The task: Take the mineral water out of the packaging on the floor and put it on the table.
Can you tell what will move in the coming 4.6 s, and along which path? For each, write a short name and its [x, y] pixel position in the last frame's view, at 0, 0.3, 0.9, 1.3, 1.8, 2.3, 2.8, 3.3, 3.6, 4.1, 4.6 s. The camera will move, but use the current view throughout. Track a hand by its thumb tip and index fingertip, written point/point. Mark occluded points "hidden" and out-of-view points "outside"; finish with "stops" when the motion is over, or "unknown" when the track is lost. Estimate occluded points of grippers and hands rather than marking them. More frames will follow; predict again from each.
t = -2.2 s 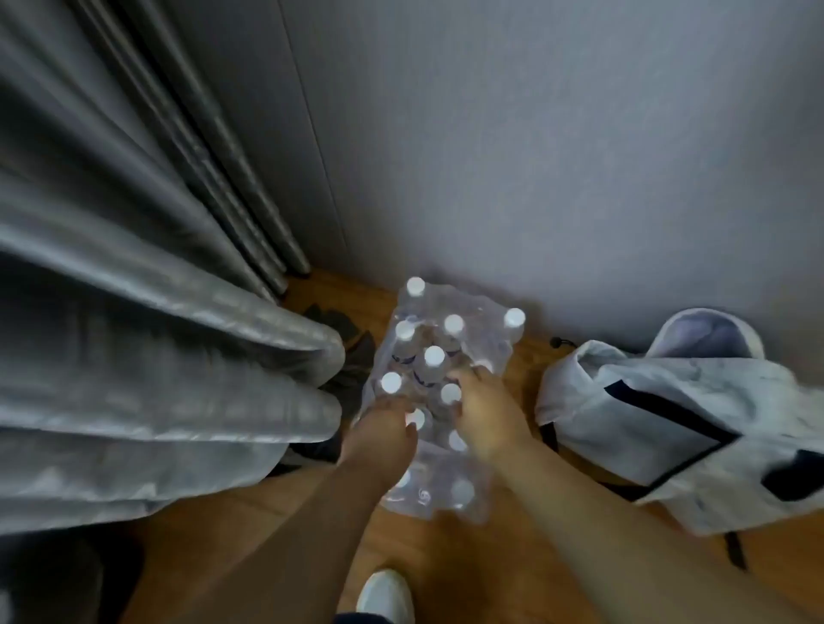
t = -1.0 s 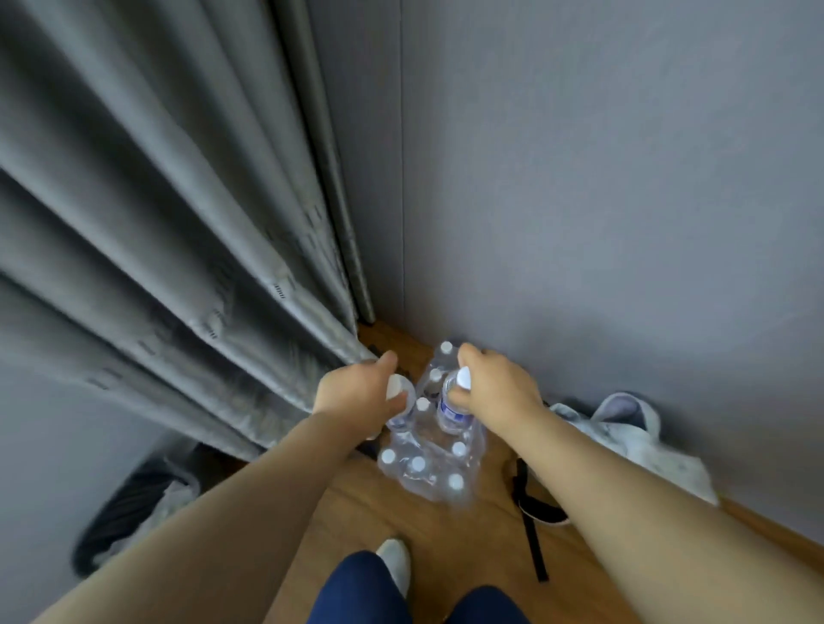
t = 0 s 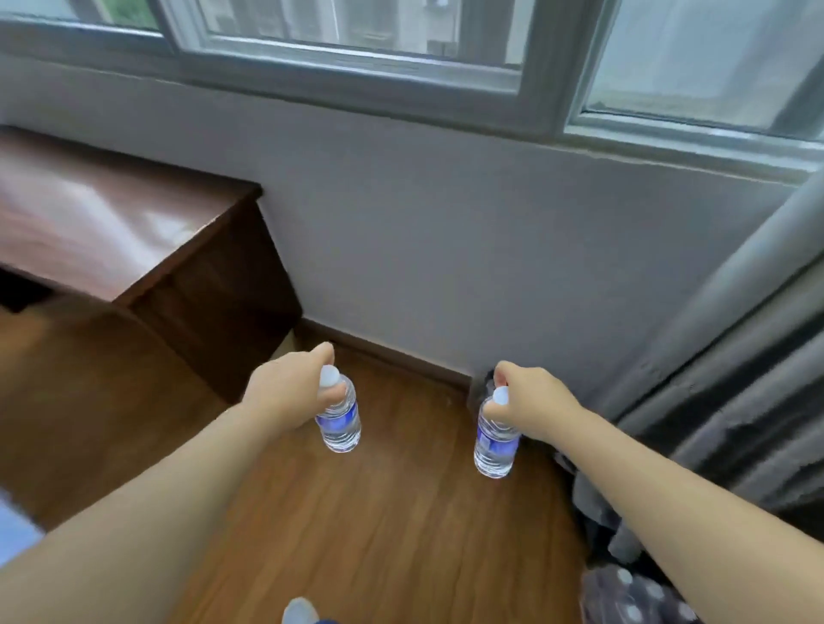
clear water bottle with blue label: [337, 412] [151, 423] outside outside outside [32, 162] [39, 167] stops
clear water bottle with blue label: [497, 435] [317, 393] [66, 241] [35, 179] [62, 161] [82, 170] stops
left hand: [342, 376]/[324, 369] [142, 379]/[123, 378] outside outside outside [10, 123]/[9, 122] [4, 108]/[6, 101] [108, 261]/[118, 265] [175, 334]/[186, 337] [371, 412]/[380, 415] [600, 487]/[610, 490]
right hand: [491, 401]/[505, 390] [293, 356]/[310, 342] [1, 190]/[32, 183] outside/[7, 128] [15, 118]/[38, 116] [40, 126]/[60, 125] [33, 111]/[70, 126] [127, 272]/[136, 285] [201, 409]/[199, 412] [357, 578]/[355, 567] outside

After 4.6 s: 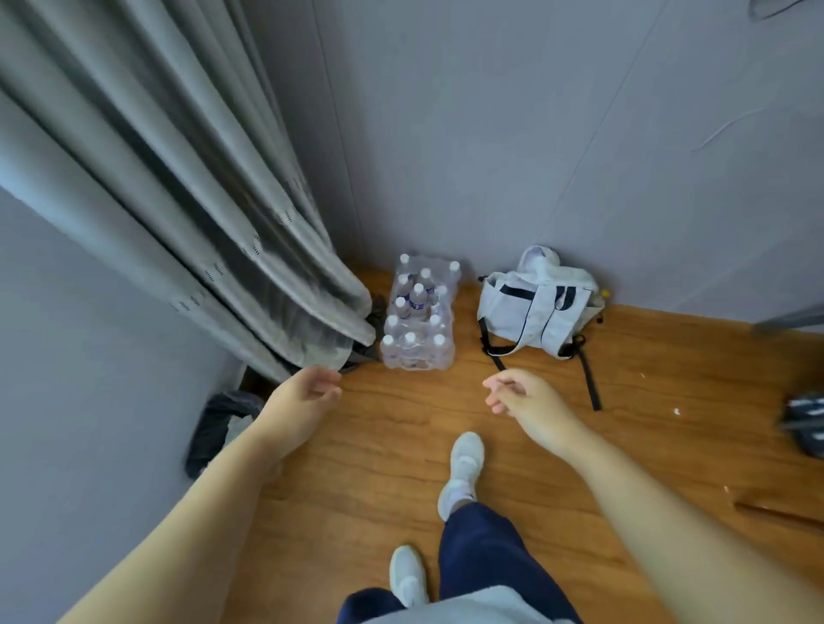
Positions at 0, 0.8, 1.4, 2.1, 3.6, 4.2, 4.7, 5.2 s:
clear water bottle with blue label: hidden [401, 294] [399, 302] [364, 261] hidden hidden hidden hidden
clear water bottle with blue label: [418, 300] [418, 300] [416, 297] [419, 256] hidden hidden hidden hidden
left hand: [340, 389]/[342, 377] [402, 291]/[399, 289] [404, 299]/[402, 293] [364, 241]/[353, 228] unknown
right hand: [496, 385]/[481, 387] [430, 285]/[427, 282] [420, 291]/[414, 276] [420, 241]/[421, 230] unknown

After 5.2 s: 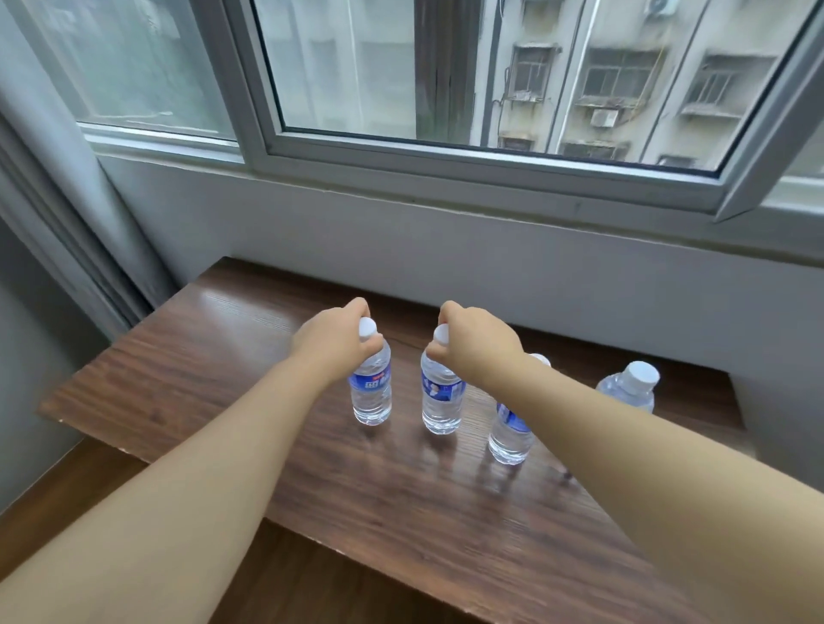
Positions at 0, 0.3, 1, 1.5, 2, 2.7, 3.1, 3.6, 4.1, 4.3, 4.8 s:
left hand: [374, 332]/[360, 326] [371, 337]/[360, 331] [373, 427]/[356, 427] outside outside outside unknown
right hand: [436, 339]/[450, 326] [444, 350]/[449, 337] [478, 403]/[486, 414] outside outside unknown

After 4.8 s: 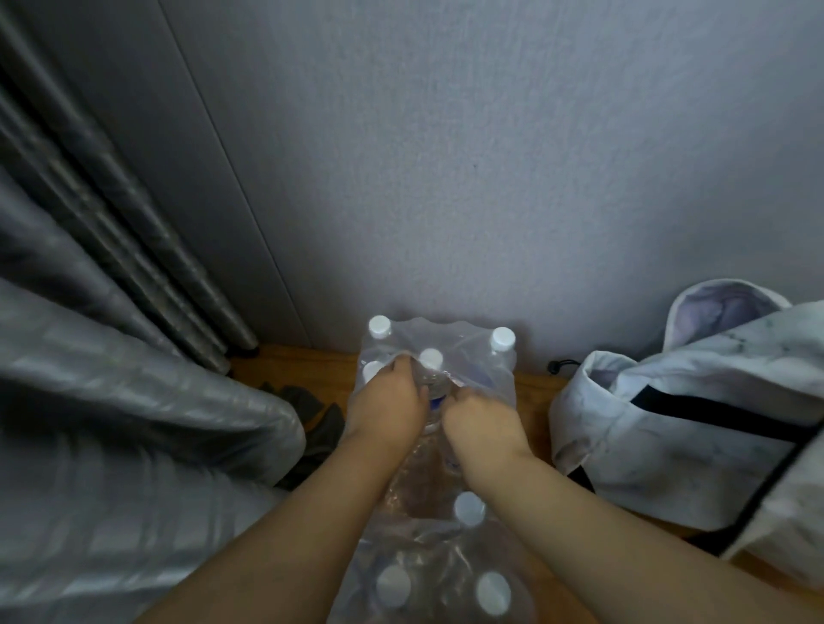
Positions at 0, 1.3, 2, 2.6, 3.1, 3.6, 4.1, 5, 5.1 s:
clear water bottle with blue label: [430, 378] [275, 396] hidden hidden hidden hidden hidden hidden hidden
clear water bottle with blue label: [463, 418] [422, 387] hidden hidden hidden hidden hidden hidden hidden
left hand: [421, 379]/[413, 366] [181, 289]/[117, 237] unknown
right hand: [467, 415]/[457, 400] [416, 348]/[421, 262] unknown

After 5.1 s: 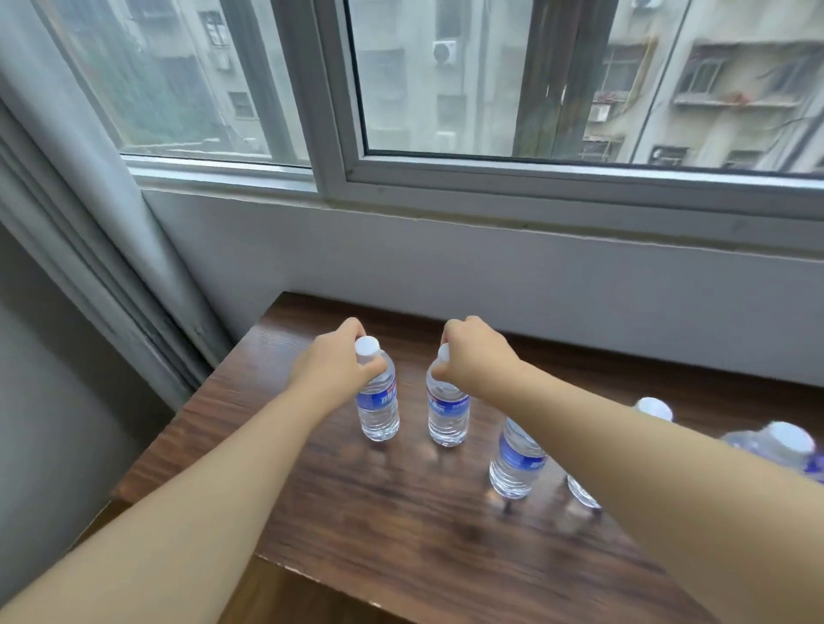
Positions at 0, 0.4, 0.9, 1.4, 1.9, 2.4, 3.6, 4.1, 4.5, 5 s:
clear water bottle with blue label: [376, 392] [390, 386] [394, 393] stops
left hand: [374, 357]/[360, 349] [391, 351]/[378, 342] [400, 430]/[390, 431] outside outside outside unknown
right hand: [435, 361]/[446, 344] [455, 350]/[464, 339] [471, 407]/[480, 429] outside outside unknown

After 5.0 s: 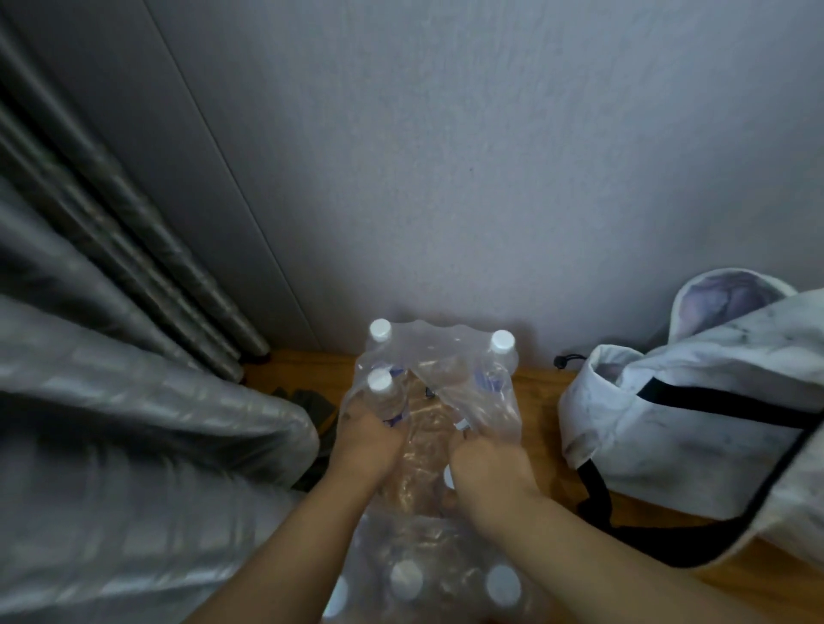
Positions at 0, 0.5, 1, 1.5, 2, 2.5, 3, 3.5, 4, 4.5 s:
clear water bottle with blue label: [384, 399] [388, 398] [382, 433] outside hidden hidden hidden hidden hidden hidden
clear water bottle with blue label: [455, 479] [454, 477] [443, 451] hidden hidden hidden hidden hidden hidden hidden
left hand: [410, 412]/[395, 391] [396, 381]/[377, 371] [389, 401]/[362, 383] unknown
right hand: [460, 471]/[459, 455] [467, 468]/[459, 440] [437, 445]/[442, 418] unknown

